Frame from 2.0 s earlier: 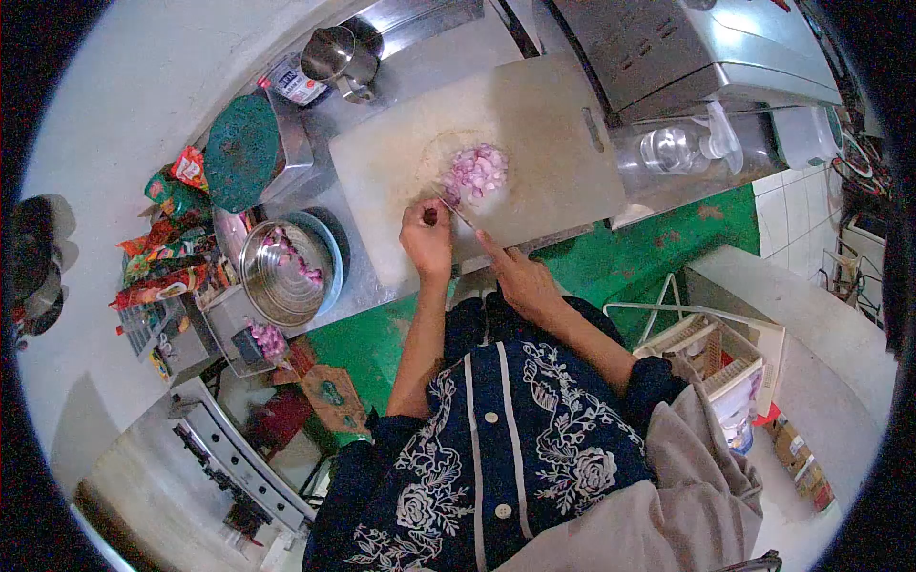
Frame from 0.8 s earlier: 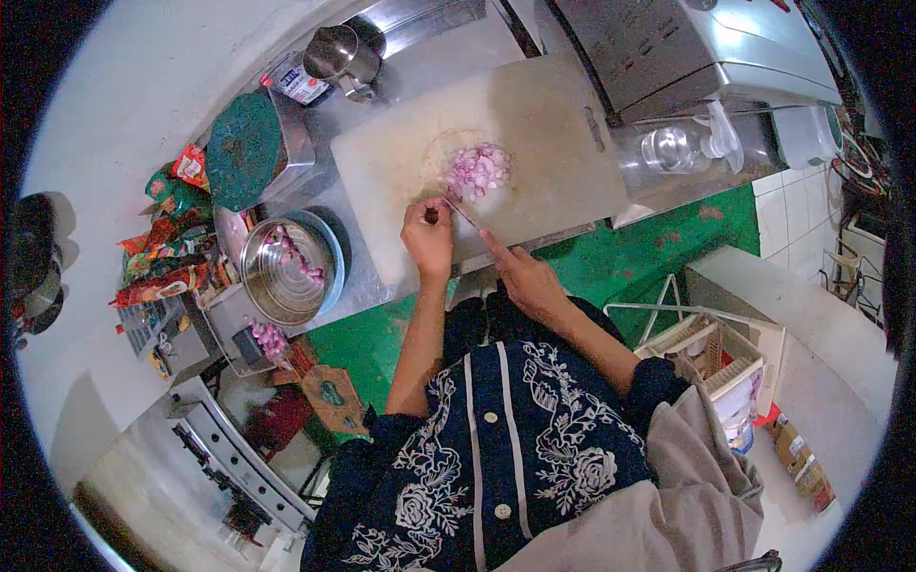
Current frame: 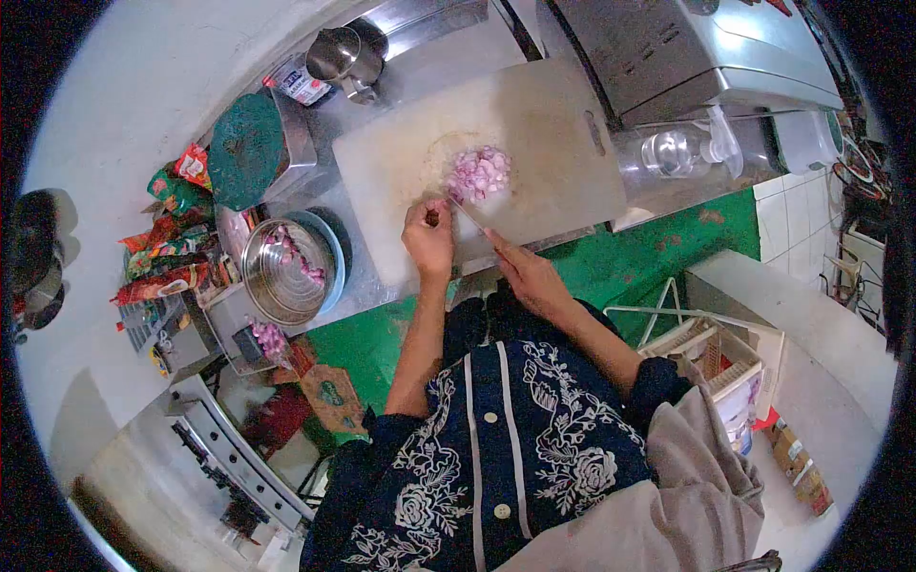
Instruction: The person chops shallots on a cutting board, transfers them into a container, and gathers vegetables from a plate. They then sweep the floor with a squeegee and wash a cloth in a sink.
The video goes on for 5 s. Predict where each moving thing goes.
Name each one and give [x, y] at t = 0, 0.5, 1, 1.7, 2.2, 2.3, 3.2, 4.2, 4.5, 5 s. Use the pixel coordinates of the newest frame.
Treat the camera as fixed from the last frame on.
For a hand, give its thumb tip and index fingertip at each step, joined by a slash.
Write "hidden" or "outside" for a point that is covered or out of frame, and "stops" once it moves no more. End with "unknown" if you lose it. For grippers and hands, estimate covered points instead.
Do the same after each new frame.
red-handled knife: [479, 225] [474, 227] [465, 218] [483, 227] [487, 237] [493, 243] [492, 234] [475, 247] [477, 233] [463, 237]
left hand: [442, 206]/[439, 204] [441, 206]/[438, 204] [442, 206]/[438, 205] [439, 245]/[446, 217] [435, 239]/[470, 209] [429, 232]/[463, 206] [449, 243]/[483, 220] [405, 233]/[421, 182] [398, 243]/[418, 192] [361, 238]/[359, 204]
right hand: [504, 265]/[493, 229] [501, 269]/[488, 231] [500, 258]/[480, 224] [502, 259]/[508, 219] [507, 273]/[516, 231] [513, 279]/[522, 236] [518, 253]/[499, 249] [496, 275]/[496, 247] [492, 260]/[493, 234] [481, 263]/[482, 244]

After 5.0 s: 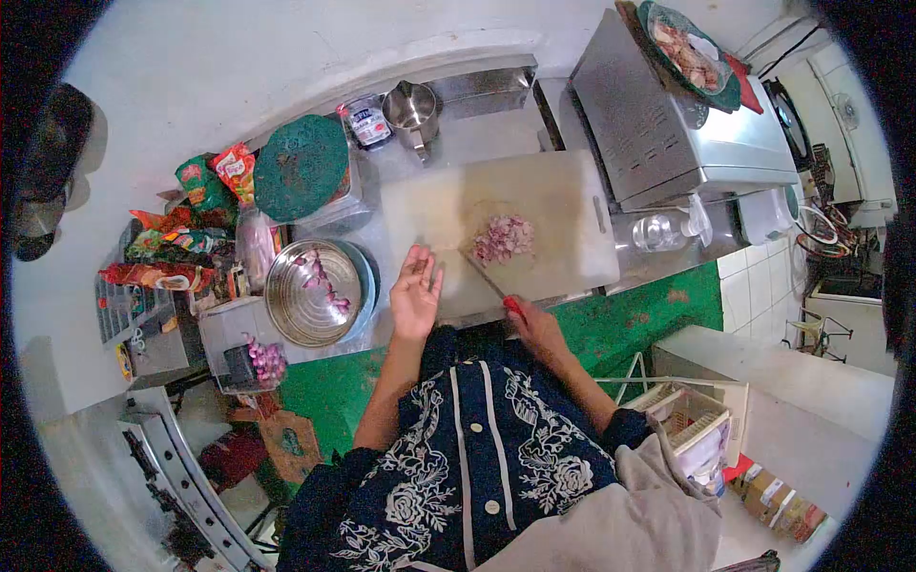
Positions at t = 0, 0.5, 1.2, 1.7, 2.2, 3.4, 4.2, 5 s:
red-handled knife: [499, 292] [516, 272] [525, 276] [543, 262] [489, 265] hidden hidden outside
left hand: [418, 277]/[417, 249] [426, 275]/[425, 251] [425, 277]/[426, 252] [427, 276]/[426, 253] [425, 285]/[421, 258] [408, 421]/[402, 409] [373, 536]/[369, 529] outside
right hand: [513, 313]/[513, 299] [523, 294]/[523, 282] [544, 297]/[541, 282] [564, 277]/[558, 265] [510, 293]/[505, 267] [453, 259]/[439, 237] [383, 289]/[384, 267] outside

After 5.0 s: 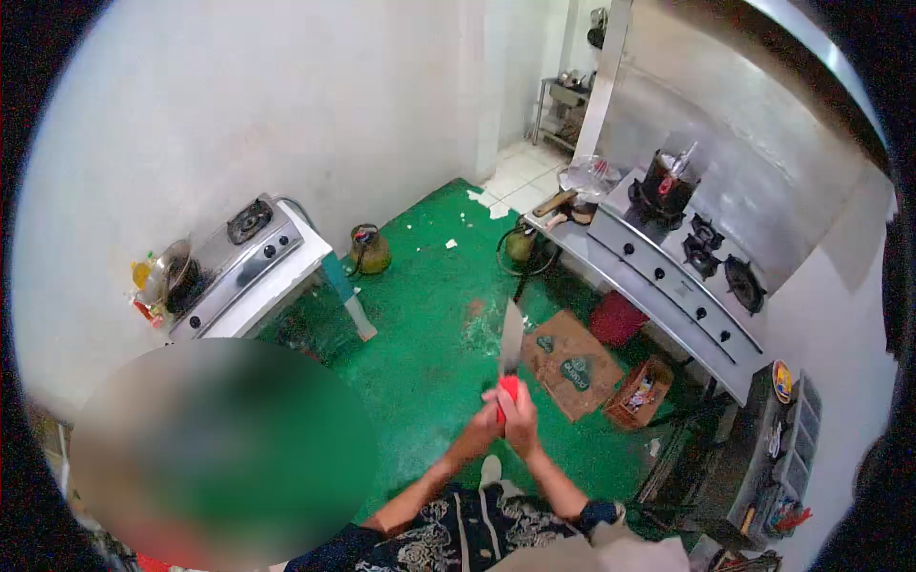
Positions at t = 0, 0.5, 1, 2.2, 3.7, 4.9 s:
red-handled knife: [510, 369] [428, 271] [453, 160] [503, 253] hidden hidden
left hand: [511, 424]/[512, 398] [446, 293]/[446, 293] [452, 178]/[452, 180] [483, 253]/[484, 257] unknown
right hand: [506, 390]/[499, 388] [432, 284]/[436, 285] [447, 163]/[449, 167] [491, 234]/[497, 245] unknown

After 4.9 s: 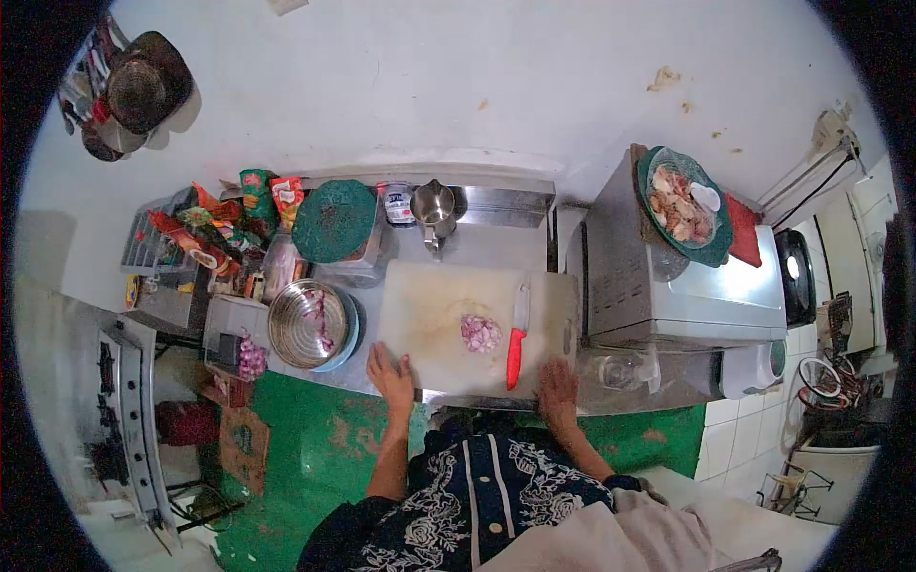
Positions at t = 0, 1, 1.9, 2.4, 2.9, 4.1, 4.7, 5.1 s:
white cutting board: [478, 329] [473, 298] [464, 301] stops
clear container of shallots: [236, 339] [236, 339] [236, 339] [236, 336] [214, 376] [442, 501] outside outside
left hand: [406, 357]/[380, 345] [399, 344]/[374, 330] [289, 356]/[283, 349] [238, 359]/[230, 361] [210, 417]/[196, 406] [466, 485]/[481, 508] outside outside
right hand: [537, 394]/[543, 367] [523, 355]/[529, 332] [350, 317]/[347, 295] [353, 331]/[356, 306] [420, 392]/[424, 367] [401, 539]/[415, 550] outside outside

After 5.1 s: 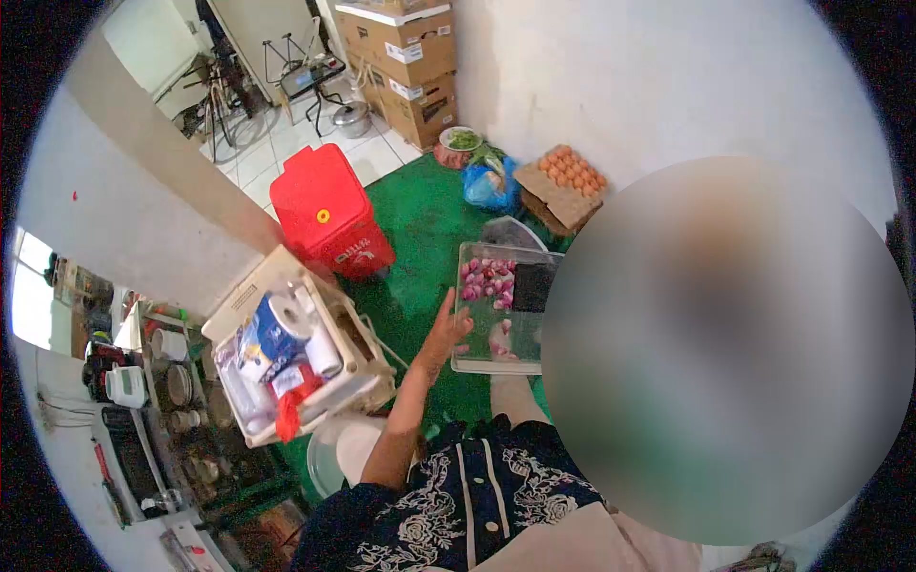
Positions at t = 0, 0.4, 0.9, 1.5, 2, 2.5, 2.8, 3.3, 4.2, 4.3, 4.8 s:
clear container of shallots: [504, 307] [440, 155] [400, 91] [414, 142] [416, 150] [418, 150] [435, 145] [456, 144] [447, 133] [447, 134] [441, 138]
left hand: [471, 321]/[450, 292] [417, 179]/[403, 181] [387, 103]/[384, 111] [401, 146]/[395, 146] [403, 155]/[399, 154] [401, 155]/[401, 157] [417, 145]/[419, 149] [444, 142]/[443, 144] [441, 137]/[443, 133] [440, 138]/[441, 133] [430, 146]/[432, 146]
right hand: [561, 352]/[562, 340] [487, 159]/[489, 157] [430, 92]/[433, 84] [459, 142]/[459, 144] [460, 149]/[460, 149] [468, 153]/[469, 153] [484, 158]/[486, 159] [481, 157]/[483, 158] [467, 153]/[466, 153] stops

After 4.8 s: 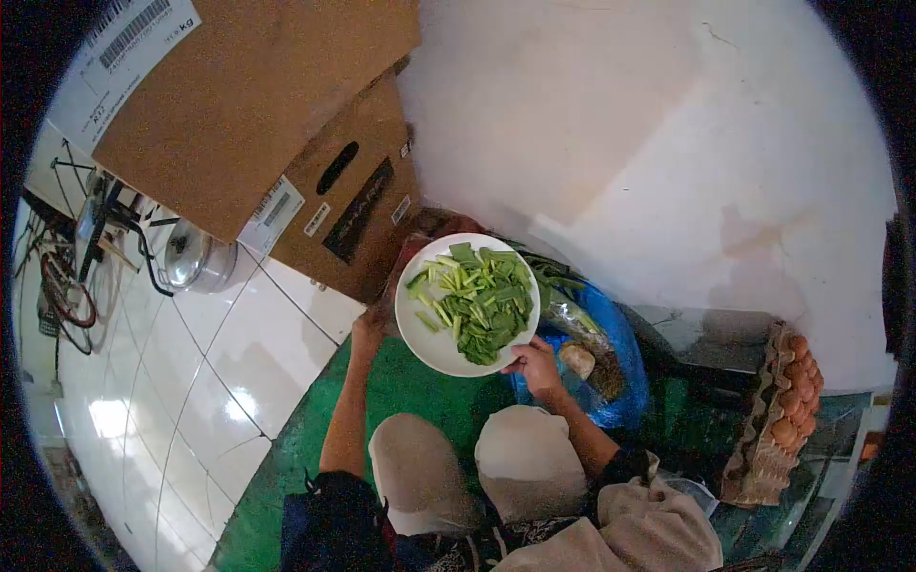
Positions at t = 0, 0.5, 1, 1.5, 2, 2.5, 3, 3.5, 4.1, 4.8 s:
clear container of shallots: [401, 280] [382, 362] [376, 364] hidden hidden hidden hidden hidden hidden hidden
white plate of chopped greens: [467, 305] [469, 303] [432, 326] [406, 342] [408, 345] [397, 331] stops
left hand: [382, 315]/[384, 308] [345, 389]/[347, 381] [378, 395]/[370, 389] [374, 393]/[380, 385] [385, 387]/[382, 383] [384, 376]/[395, 374] [389, 370]/[396, 371] [413, 449]/[402, 447] [522, 450]/[508, 439] [653, 520]/[648, 506]
right hand: [517, 348]/[509, 338] [519, 338]/[512, 334] [482, 340]/[474, 338] [449, 352]/[442, 351] [455, 339]/[458, 344] [447, 321]/[441, 323] [455, 305]/[453, 298] [514, 363]/[508, 360] [754, 501]/[745, 487] outside

